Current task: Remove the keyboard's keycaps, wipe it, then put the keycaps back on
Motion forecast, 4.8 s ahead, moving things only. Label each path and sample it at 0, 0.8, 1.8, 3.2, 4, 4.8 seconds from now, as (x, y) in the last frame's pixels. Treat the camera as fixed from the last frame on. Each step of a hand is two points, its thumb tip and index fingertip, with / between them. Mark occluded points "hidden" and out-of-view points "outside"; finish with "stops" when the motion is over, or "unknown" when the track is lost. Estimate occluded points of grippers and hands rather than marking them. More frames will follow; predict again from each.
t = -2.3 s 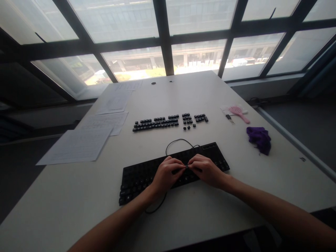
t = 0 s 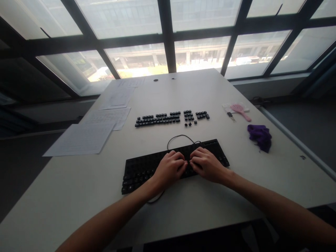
black keycap: (186, 125) (186, 125) (213, 153) (211, 152) hidden hidden
black keycap: (190, 124) (189, 123) (217, 152) (214, 150) (214, 151) hidden
left hand: (187, 163)/(187, 165) (186, 128)/(188, 126) (214, 156)/(215, 152) (211, 154)/(214, 154) (210, 156)/(213, 156) (209, 156)/(214, 153)
right hand: (192, 163)/(191, 165) (192, 125)/(189, 126) (214, 155)/(214, 153) (215, 152)/(213, 154) (216, 152)/(213, 156) (199, 124)/(196, 124)

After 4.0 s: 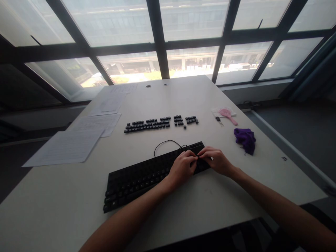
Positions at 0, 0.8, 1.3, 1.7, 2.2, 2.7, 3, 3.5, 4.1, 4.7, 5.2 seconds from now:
black keycap: (185, 127) (184, 127) (190, 134) (205, 155) (204, 155) (203, 155) hidden hidden hidden hidden hidden
long black keycap: (197, 121) (197, 121) (197, 121) (197, 121) (197, 121) (197, 121) (197, 121) (197, 121) (207, 147) (207, 154) (205, 157)
right hand: (202, 157)/(199, 161) (187, 130)/(185, 129) (193, 136)/(191, 136) (207, 158)/(204, 159) (207, 158)/(206, 160) (205, 157)/(206, 164) (207, 160)/(202, 163) (198, 124)/(198, 121) (207, 147)/(206, 143) (207, 155)/(204, 153) (206, 156)/(203, 156)

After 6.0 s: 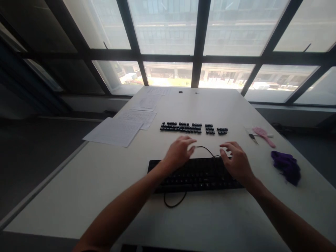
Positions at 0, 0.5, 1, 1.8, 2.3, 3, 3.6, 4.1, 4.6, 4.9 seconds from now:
wide black keycap: (162, 130) (161, 130) (158, 132) (151, 173) (152, 173) hidden hidden hidden hidden hidden
black keycap: hidden (165, 130) (163, 133) (154, 173) (154, 173) hidden hidden hidden hidden hidden
black keycap: hidden hidden hidden hidden hidden hidden (168, 130) (162, 138) (160, 171) (161, 173)
black keycap: hidden hidden hidden hidden hidden hidden (170, 130) (167, 139) (164, 172) (163, 172)
left hand: (193, 147)/(197, 142) (160, 130)/(163, 128) (159, 134)/(160, 133) (148, 174)/(153, 175) (149, 173)/(153, 174) (150, 169)/(152, 171) (167, 130)/(169, 130) (163, 139)/(163, 138) (160, 174)/(162, 175) (159, 174)/(161, 176)
right hand: (221, 150)/(219, 147) (166, 130)/(166, 131) (163, 132)/(163, 134) (155, 174)/(153, 179) (156, 174)/(155, 180) (156, 175)/(154, 177) (170, 130)/(170, 132) (168, 139)/(167, 141) (164, 174)/(162, 176) (164, 175)/(163, 179)

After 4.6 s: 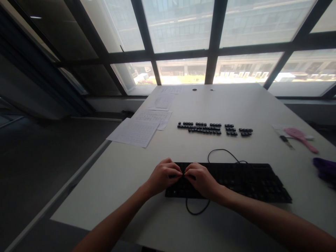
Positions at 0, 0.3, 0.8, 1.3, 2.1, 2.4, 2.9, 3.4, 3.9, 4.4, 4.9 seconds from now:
black keycap: hidden hidden hidden (189, 131) (187, 141) (191, 175) (191, 174) hidden hidden hidden hidden
black keycap: hidden hidden hidden (193, 131) (195, 143) (195, 175) (194, 175) hidden hidden hidden hidden
black keycap: hidden hidden hidden hidden hidden hidden hidden hidden hidden (195, 132) (199, 172)
black keycap: hidden hidden hidden hidden hidden hidden hidden hidden hidden (198, 132) (204, 172)
left hand: (181, 177)/(183, 178) (181, 178)/(182, 179) (183, 158)/(183, 156) (190, 131)/(190, 129) (187, 143)/(188, 142) (189, 177)/(191, 177) (191, 176)/(192, 179) (188, 182)/(194, 178) (192, 135)/(194, 131) (196, 133)/(197, 133) (199, 174)/(200, 174)
right hand: (185, 177)/(184, 179) (186, 178)/(185, 183) (189, 164)/(187, 164) (193, 130)/(193, 131) (195, 145)/(195, 146) (196, 177)/(195, 180) (195, 177)/(194, 182) (196, 179)/(195, 183) (200, 132)/(199, 132) (198, 133)/(197, 135) (205, 172)/(204, 175)

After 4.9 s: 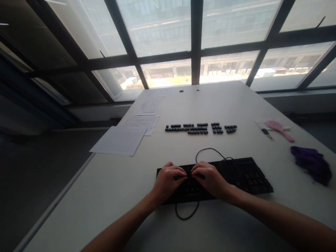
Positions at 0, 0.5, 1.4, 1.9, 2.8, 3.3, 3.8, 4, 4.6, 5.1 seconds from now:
black keycap: hidden hidden hidden (189, 135) (197, 177) (198, 178) hidden hidden hidden hidden
black keycap: hidden hidden hidden (192, 135) (201, 176) (202, 176) hidden hidden hidden hidden
black keycap: hidden hidden hidden hidden hidden hidden (195, 132) (195, 132) (206, 168) (207, 173)
black keycap: hidden hidden hidden hidden hidden hidden (198, 132) (198, 131) (210, 166) (210, 173)
left hand: (186, 178)/(188, 177) (188, 180)/(192, 182) (187, 135)/(188, 131) (190, 136)/(191, 136) (198, 178)/(200, 179) (198, 181)/(199, 183) (194, 135)/(196, 132) (196, 133)/(197, 132) (206, 170)/(207, 170) (207, 176)/(209, 178)
right hand: (193, 175)/(191, 178) (192, 181)/(192, 186) (195, 134)/(193, 134) (192, 136)/(191, 138) (202, 177)/(201, 180) (203, 180)/(204, 185) (201, 133)/(199, 134) (199, 132)/(198, 135) (211, 167)/(210, 169) (212, 176)/(211, 178)

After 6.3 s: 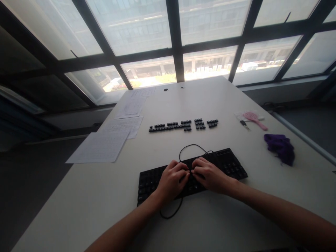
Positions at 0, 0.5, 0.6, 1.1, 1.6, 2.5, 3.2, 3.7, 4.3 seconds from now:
black keycap: (185, 130) (185, 130) (185, 129) (187, 133) (198, 168) (199, 169) hidden hidden hidden
black keycap: (189, 130) (189, 130) (189, 129) (192, 133) (203, 166) (204, 167) hidden hidden hidden
black keycap: hidden hidden hidden hidden hidden hidden (197, 127) (206, 153) (209, 164)
black keycap: hidden hidden hidden hidden hidden hidden (200, 126) (210, 147) (213, 162)
left hand: (189, 175)/(190, 179) (183, 133)/(185, 131) (183, 130)/(186, 129) (187, 135)/(187, 135) (198, 171)/(200, 171) (197, 173)/(199, 174) (198, 127)/(200, 127) (207, 155)/(208, 154) (211, 167)/(213, 167)
right hand: (194, 174)/(194, 178) (193, 132)/(191, 133) (192, 129)/(190, 131) (193, 134)/(191, 136) (203, 168)/(201, 171) (207, 172)/(203, 174) (202, 127)/(200, 129) (212, 147)/(210, 150) (216, 163)/(214, 168)

